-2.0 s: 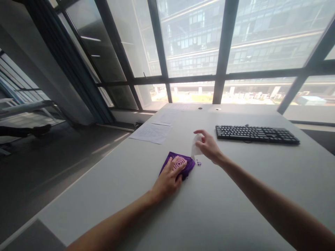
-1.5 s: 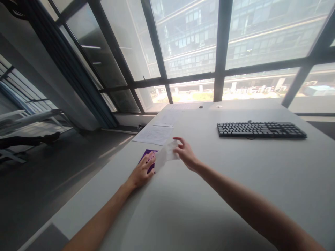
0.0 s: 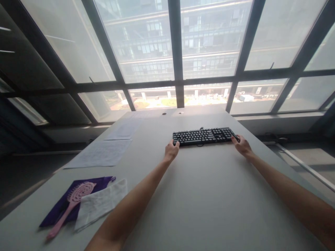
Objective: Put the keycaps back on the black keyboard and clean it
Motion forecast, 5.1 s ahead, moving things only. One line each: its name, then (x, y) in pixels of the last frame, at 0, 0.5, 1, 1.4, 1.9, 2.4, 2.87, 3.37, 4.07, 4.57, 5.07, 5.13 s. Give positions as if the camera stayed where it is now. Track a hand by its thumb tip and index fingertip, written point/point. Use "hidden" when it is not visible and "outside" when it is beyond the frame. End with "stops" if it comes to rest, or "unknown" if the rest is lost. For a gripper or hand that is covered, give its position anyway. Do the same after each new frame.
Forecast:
black keyboard: (204, 137) (194, 168) (190, 171) (191, 172) (187, 152) (184, 135) (185, 137) (185, 135) (184, 144) (187, 142) (187, 145) (187, 145)
left hand: (178, 142)/(177, 141) (151, 176)/(148, 165) (152, 174)/(151, 164) (152, 171)/(147, 162) (145, 155)/(141, 147) (142, 138)/(139, 133) (143, 140)/(143, 136) (135, 138)/(142, 135) (142, 145)/(144, 142) (148, 145)/(149, 143) (149, 145)/(146, 137) (150, 145)/(146, 137)
right hand: (232, 137)/(235, 135) (234, 165)/(234, 159) (232, 162)/(230, 156) (231, 161)/(231, 154) (232, 146)/(232, 141) (225, 127)/(226, 123) (226, 126)/(222, 124) (234, 127)/(226, 123) (224, 135)/(223, 129) (227, 134)/(227, 126) (209, 123)/(212, 109) (194, 122)/(201, 104)

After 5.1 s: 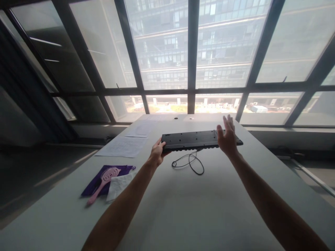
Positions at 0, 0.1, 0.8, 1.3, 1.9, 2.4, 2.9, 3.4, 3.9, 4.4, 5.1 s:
black keyboard: (201, 140) (201, 141) (197, 139) (194, 139) (193, 138) (195, 138) (194, 152) (192, 157) (194, 157) (200, 164) (205, 170)
left hand: (165, 142)/(163, 136) (166, 142)/(163, 136) (162, 142)/(159, 136) (161, 142)/(159, 135) (157, 141)/(156, 134) (148, 133)/(158, 140) (165, 151)/(158, 159) (168, 162)/(161, 165) (203, 177)/(201, 167) (204, 175)/(206, 172) (168, 178)/(165, 163)
right hand: (219, 126)/(222, 115) (207, 124)/(213, 110) (183, 126)/(188, 114) (208, 121)/(213, 111) (236, 134)/(233, 124) (235, 133)/(231, 132) (222, 138)/(221, 143) (218, 142)/(219, 148) (192, 141)/(196, 148) (200, 151)/(206, 159) (196, 156)/(202, 164)

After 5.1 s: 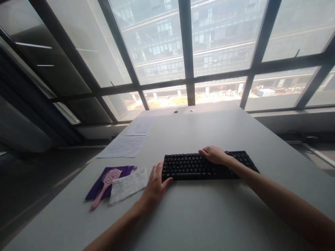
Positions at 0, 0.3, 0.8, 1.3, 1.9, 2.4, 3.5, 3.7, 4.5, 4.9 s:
black keyboard: (208, 166) (213, 172) stops
white cleaning wipe: (129, 185) (129, 185) (126, 186) (141, 197) (171, 188) (174, 187) (168, 187) (168, 186) (169, 192) (169, 190)
left hand: (170, 175)/(165, 160) (172, 185)/(168, 169) (141, 171)/(141, 171) (158, 166)/(156, 169) (170, 161)/(169, 158) (164, 164)/(167, 159) (164, 167)/(167, 162) (164, 168)/(167, 163) (171, 179)/(178, 171) (173, 178)/(179, 170)
right hand: (199, 151)/(206, 158) (201, 154)/(209, 161) (201, 152)/(205, 158) (195, 159)/(193, 158) (183, 164)/(180, 157) (188, 162)/(184, 158) (170, 182)/(173, 166) (170, 182)/(173, 166) stops

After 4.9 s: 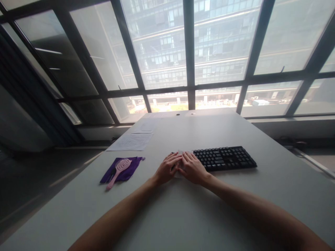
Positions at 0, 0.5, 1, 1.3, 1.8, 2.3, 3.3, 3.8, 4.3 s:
left hand: (178, 164)/(184, 158) (178, 165)/(183, 156) (179, 166)/(183, 156) (180, 169)/(184, 156) (177, 165)/(183, 159) (174, 161)/(176, 152) (181, 168)/(185, 159) (181, 167)/(185, 160) (181, 167)/(179, 154)
right hand: (178, 169)/(180, 155) (178, 170)/(179, 156) (179, 170)/(176, 159) (181, 171)/(177, 161) (179, 170)/(177, 164) (180, 172)/(180, 157) (181, 169)/(180, 158) stops

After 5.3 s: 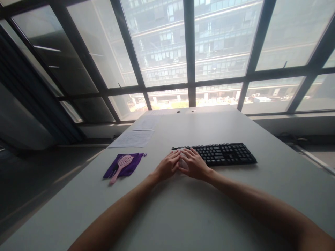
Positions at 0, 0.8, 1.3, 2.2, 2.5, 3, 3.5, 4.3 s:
white cleaning wipe: (181, 160) (179, 161) (181, 158) (184, 159) (184, 156) (186, 155) stops
right hand: (179, 168)/(178, 156) (180, 166)/(178, 154) (181, 164)/(180, 154) (184, 156)/(187, 153) (186, 155)/(188, 154) (187, 160)/(186, 155) (189, 162)/(186, 155) (189, 161)/(187, 157)

